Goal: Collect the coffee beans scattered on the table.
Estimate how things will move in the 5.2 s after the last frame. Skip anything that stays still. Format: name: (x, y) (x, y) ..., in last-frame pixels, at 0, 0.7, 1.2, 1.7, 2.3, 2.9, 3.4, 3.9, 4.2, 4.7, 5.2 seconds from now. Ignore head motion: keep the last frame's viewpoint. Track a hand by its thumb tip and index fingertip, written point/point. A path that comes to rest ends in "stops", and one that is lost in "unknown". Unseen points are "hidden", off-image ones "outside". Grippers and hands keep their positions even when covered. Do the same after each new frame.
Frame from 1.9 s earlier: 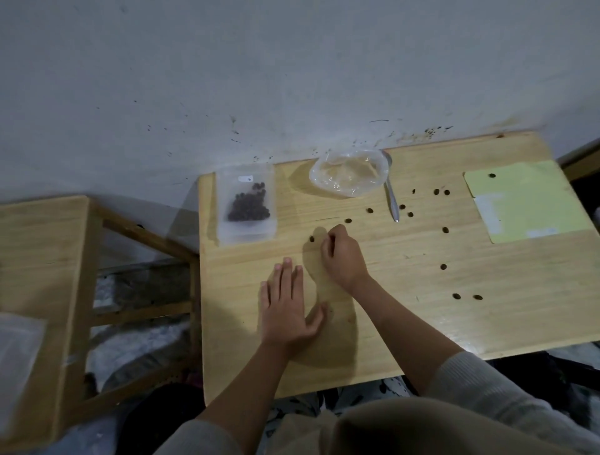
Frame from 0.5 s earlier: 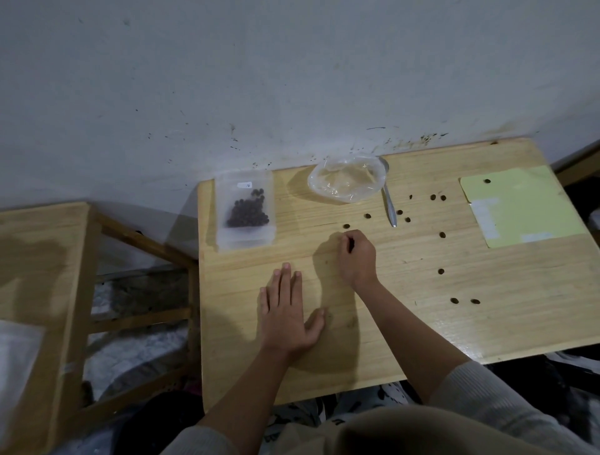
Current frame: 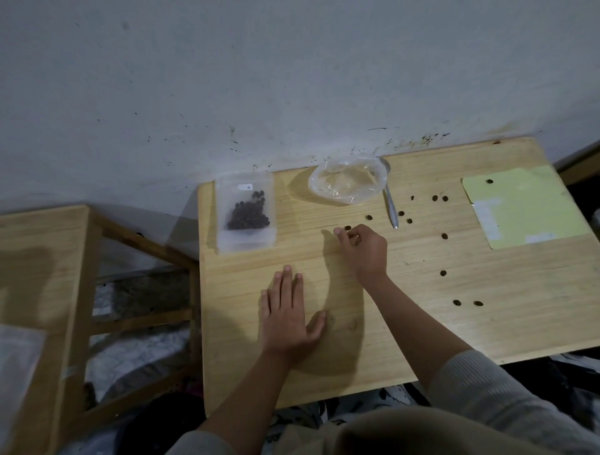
left hand: (322, 309)/(296, 270) (323, 311)/(297, 272) (325, 314)/(296, 282) (325, 312)/(299, 279) (331, 299)/(312, 277) (396, 258)/(367, 233) stops
right hand: (340, 227)/(347, 240) (363, 228)/(365, 230) (372, 214)/(383, 233) (371, 216)/(367, 218) (413, 229)/(413, 230) (411, 218)/(409, 219) (423, 210)/(423, 217) (410, 206)/(411, 219) (405, 215)/(396, 215) (431, 205)/(430, 215) (417, 194)/(415, 207)

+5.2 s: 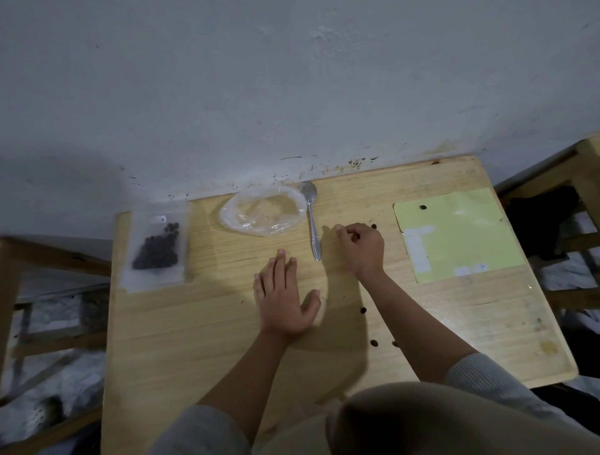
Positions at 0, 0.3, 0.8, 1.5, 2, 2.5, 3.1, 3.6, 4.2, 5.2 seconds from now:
right hand: (339, 225)/(340, 237) (339, 226)/(335, 231) (352, 223)/(351, 227) (367, 223)/(365, 246) (365, 226)/(362, 228) (380, 223)/(375, 235) (381, 225)/(378, 242) (377, 217)/(389, 244) (376, 221)/(376, 225) (401, 251)/(392, 279)

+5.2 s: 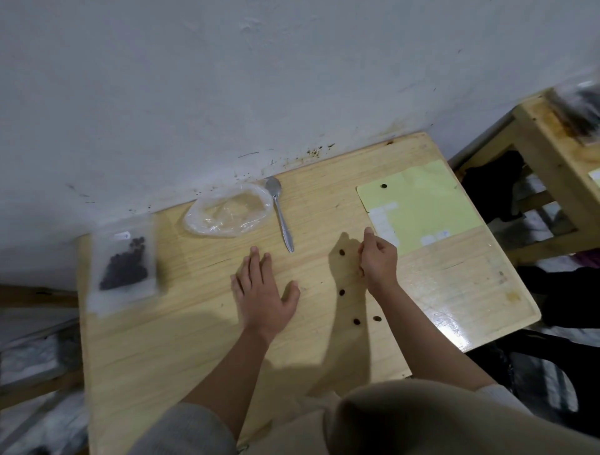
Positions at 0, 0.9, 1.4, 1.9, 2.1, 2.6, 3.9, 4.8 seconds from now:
right hand: (368, 230)/(363, 257) (353, 244)/(351, 254) (363, 278)/(355, 284) (337, 292)/(341, 291) (344, 292)/(342, 294) (368, 314)/(359, 327) (387, 333)/(379, 336) (373, 314)/(377, 346)

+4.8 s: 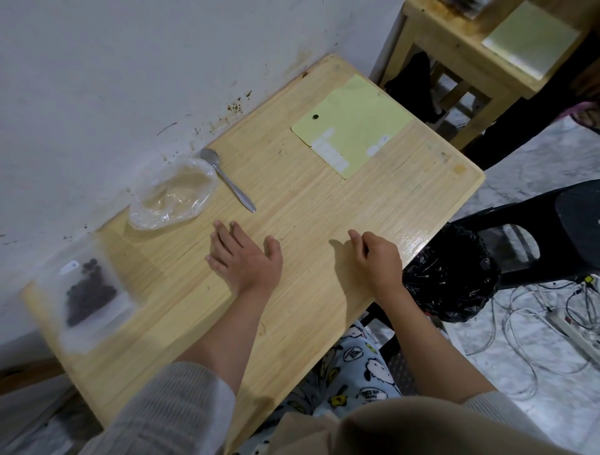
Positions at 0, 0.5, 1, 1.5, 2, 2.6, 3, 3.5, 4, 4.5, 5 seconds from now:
left hand: (268, 240)/(232, 229) (268, 240)/(232, 227) (268, 240)/(232, 228) (269, 241)/(233, 228) (269, 240)/(232, 228) (269, 240)/(231, 228) (269, 240)/(232, 228) (268, 240)/(232, 228) (269, 240)/(233, 229) (272, 235)/(240, 222) (306, 165)/(277, 157)
right hand: (351, 233)/(364, 257) (368, 229)/(358, 254) (362, 225)/(364, 252) (357, 232)/(361, 257) (370, 238)/(362, 233) (357, 235)/(360, 239) (367, 230)/(363, 240) (359, 227)/(358, 246) (360, 229)/(357, 237) (367, 168)/(351, 179) (326, 94)/(334, 118)

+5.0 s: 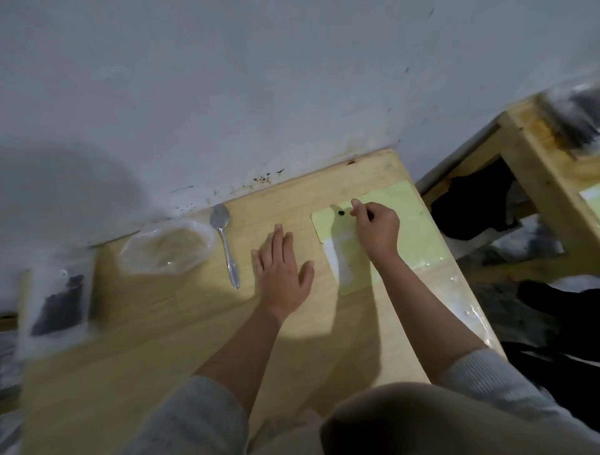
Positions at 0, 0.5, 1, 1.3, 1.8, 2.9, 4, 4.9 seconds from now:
clear plastic bag: (167, 248) (167, 248) (167, 248) (167, 248) (167, 248) (199, 271) (294, 283) (476, 441)
left hand: (309, 261)/(287, 237) (309, 262)/(287, 237) (309, 262)/(288, 238) (290, 259)/(283, 243) (155, 259)/(142, 246) (188, 293)/(162, 277) (278, 300)/(254, 276) (469, 445)/(457, 414)
right hand: (358, 199)/(358, 223) (354, 196)/(351, 221) (345, 210)/(347, 214) (335, 217)/(348, 227) (272, 265)/(262, 273) (256, 312)/(269, 324) (366, 306)/(364, 320) outside

